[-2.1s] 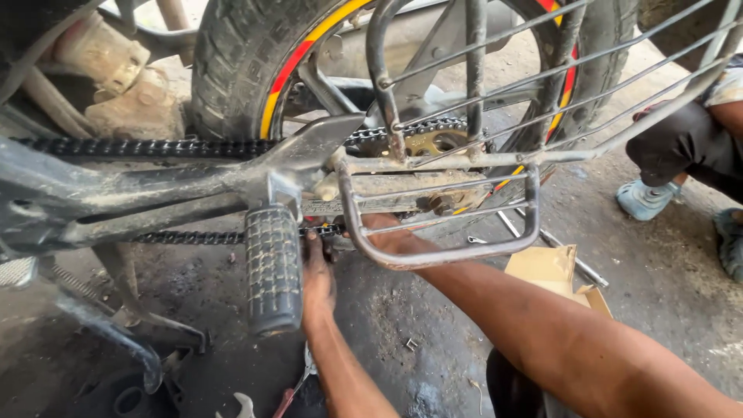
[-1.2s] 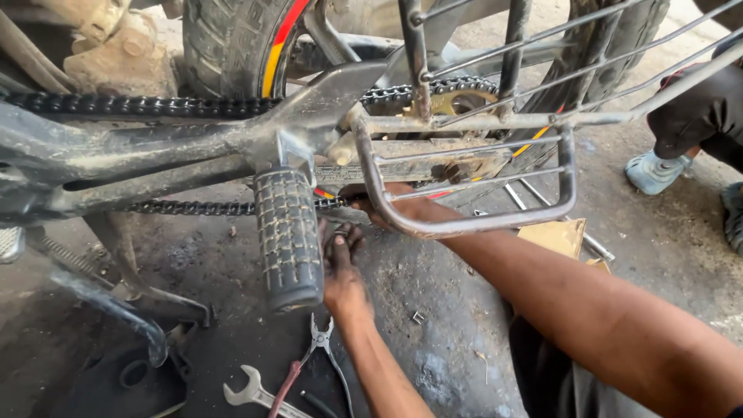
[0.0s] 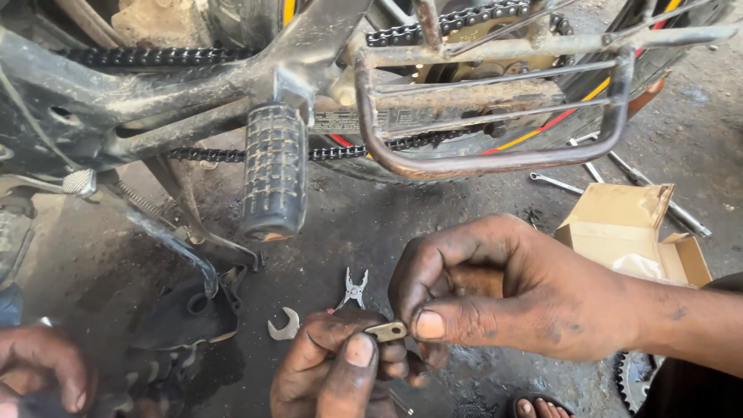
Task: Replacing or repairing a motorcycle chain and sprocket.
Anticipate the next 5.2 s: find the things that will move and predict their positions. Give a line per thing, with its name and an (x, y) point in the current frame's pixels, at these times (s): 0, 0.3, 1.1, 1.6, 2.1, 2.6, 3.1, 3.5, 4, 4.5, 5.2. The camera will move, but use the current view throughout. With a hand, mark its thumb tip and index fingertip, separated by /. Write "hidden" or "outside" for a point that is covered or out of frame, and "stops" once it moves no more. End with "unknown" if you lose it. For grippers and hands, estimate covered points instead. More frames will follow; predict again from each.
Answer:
small metal chain link plate: (385, 332) (386, 322) hidden hidden (362, 171) (362, 166) (362, 166) (360, 165) (361, 164) hidden hidden
left hand: (358, 340)/(377, 334) (361, 335)/(372, 339) (353, 197)/(358, 196) (358, 178)/(349, 174) (360, 174)/(362, 170) (361, 171)/(360, 170) (360, 171)/(361, 168) (358, 171)/(359, 168) (359, 172)/(361, 169) (361, 173)/(362, 172) (361, 169)/(362, 163)
right hand: (430, 318)/(414, 329) (429, 302)/(405, 309) (380, 183)/(381, 166) (376, 168)/(374, 160) (369, 158)/(366, 147) (379, 166)/(386, 160) (374, 167)/(378, 156) (374, 167)/(371, 153) (376, 170)/(376, 160) (375, 167)/(378, 156) (376, 172)/(400, 182)

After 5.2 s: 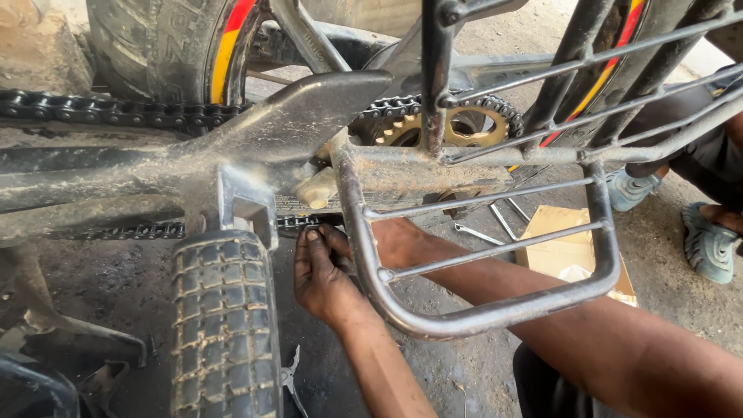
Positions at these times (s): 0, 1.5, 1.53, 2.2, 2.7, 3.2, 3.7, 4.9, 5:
left hand: (312, 235)/(311, 226) (309, 240)/(307, 233) (309, 240)/(308, 233) (312, 240)/(310, 232) (315, 237)/(316, 227) (322, 235)/(319, 223) (327, 243)/(319, 230) (329, 246)/(330, 229) (326, 244)/(329, 228)
right hand: (331, 239)/(354, 245) (332, 245)/(330, 218) (331, 244)/(326, 219) (334, 230)/(343, 227) (326, 234)/(322, 205) (328, 224)/(315, 207) (328, 220)/(317, 204) (331, 225)/(323, 212) (331, 227)/(323, 213)

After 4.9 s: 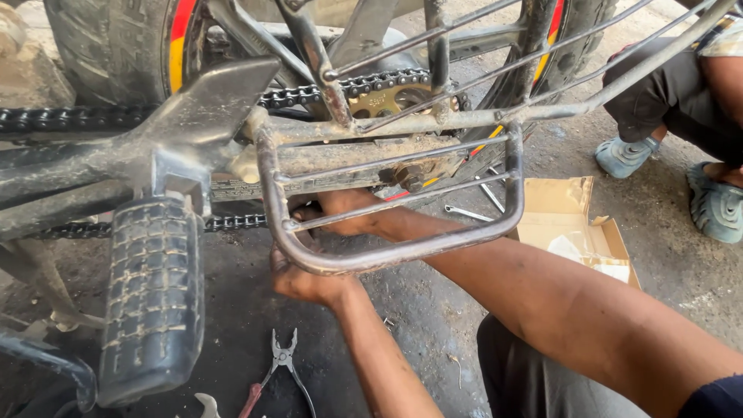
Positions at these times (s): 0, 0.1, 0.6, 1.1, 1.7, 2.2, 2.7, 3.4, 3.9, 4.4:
left hand: (289, 233)/(291, 218) (286, 231)/(291, 217) (291, 233)/(284, 227) (288, 218)/(289, 212) (289, 225)/(283, 211) (282, 228)/(283, 214) (298, 222)/(286, 215) (288, 220)/(282, 215) (288, 226)/(286, 222) (294, 226)/(274, 214)
right hand: (298, 217)/(292, 206) (299, 218)/(293, 207) (300, 216)/(295, 203) (310, 200)/(307, 196) (301, 217)/(288, 203) (302, 217)/(290, 206) (304, 212)/(288, 204) (302, 213)/(289, 204) (300, 215)/(297, 199) (304, 215)/(293, 205)

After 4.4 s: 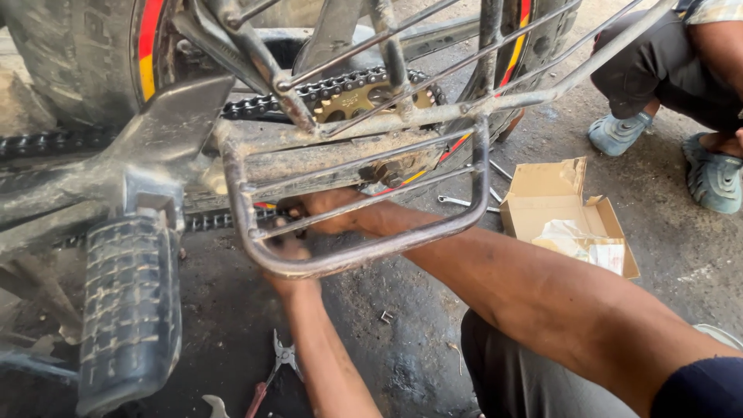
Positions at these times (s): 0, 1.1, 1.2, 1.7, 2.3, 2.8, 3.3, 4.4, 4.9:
pliers with one red handle: (281, 366) (281, 366) (281, 366) (281, 366) (281, 366) (272, 380) (268, 388) (267, 254) (269, 250)
left hand: (283, 226)/(263, 216) (275, 226)/(257, 212) (270, 223)/(261, 210) (267, 221)/(269, 209) (259, 326)/(246, 320) (328, 376)/(249, 377) (301, 394)/(272, 402) (302, 274)/(285, 234) (301, 268)/(285, 236)
right hand: (291, 215)/(280, 206) (291, 230)/(274, 200) (289, 229)/(277, 202) (291, 236)/(285, 204) (299, 234)/(283, 205) (289, 233)/(280, 198) (288, 235)/(273, 205) (295, 224)/(298, 205) (295, 226)/(298, 205)

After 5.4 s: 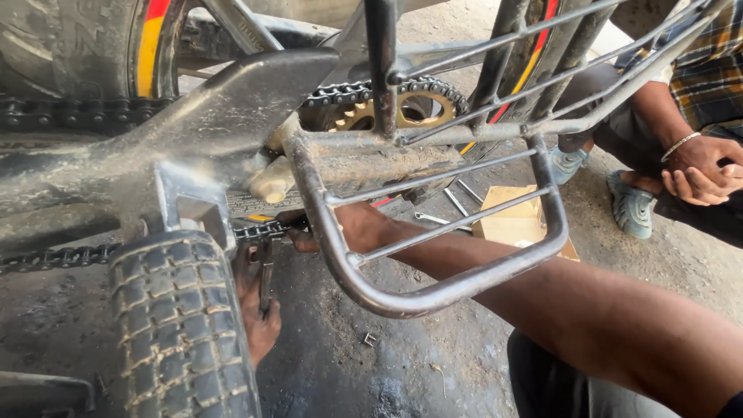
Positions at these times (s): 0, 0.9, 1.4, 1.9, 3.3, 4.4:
pliers with one red handle: (265, 281) (273, 273) (272, 265) (277, 261) (274, 384) (274, 384)
left hand: (271, 296)/(263, 258) (279, 286)/(261, 245) (282, 279)/(260, 239) (299, 267)/(281, 239) (235, 237)/(240, 210) (272, 335)/(205, 338)
right hand: (291, 246)/(287, 219) (294, 256)/(286, 222) (305, 230)/(309, 220) (307, 246)/(313, 227) (289, 249)/(277, 228) (283, 254)/(269, 214)

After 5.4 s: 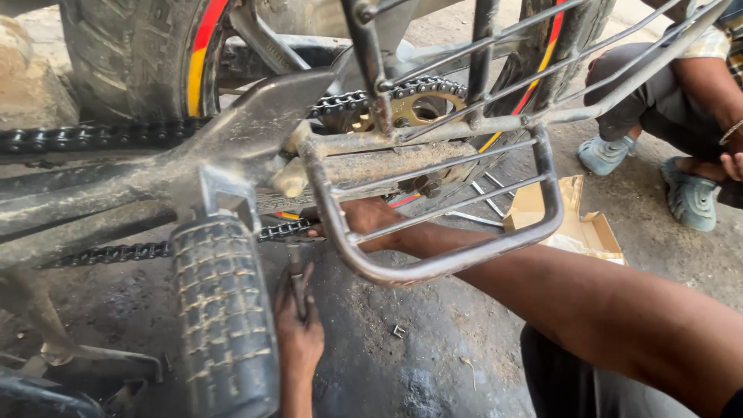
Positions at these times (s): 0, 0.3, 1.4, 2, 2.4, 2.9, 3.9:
pliers with one red handle: (298, 288) (299, 269) (295, 260) (300, 254) (302, 253) (308, 274) (318, 309)
left hand: (309, 300)/(310, 270) (311, 271)/(303, 244) (302, 260)/(298, 249) (307, 258)/(301, 245) (312, 249)/(299, 231) (325, 248)/(314, 234) (330, 316)/(316, 317)
right hand: (311, 238)/(314, 219) (311, 234)/(309, 215) (308, 231)/(308, 214) (312, 234)/(317, 214) (323, 231)/(321, 219) (326, 231)/(321, 219) (297, 229)/(294, 210)

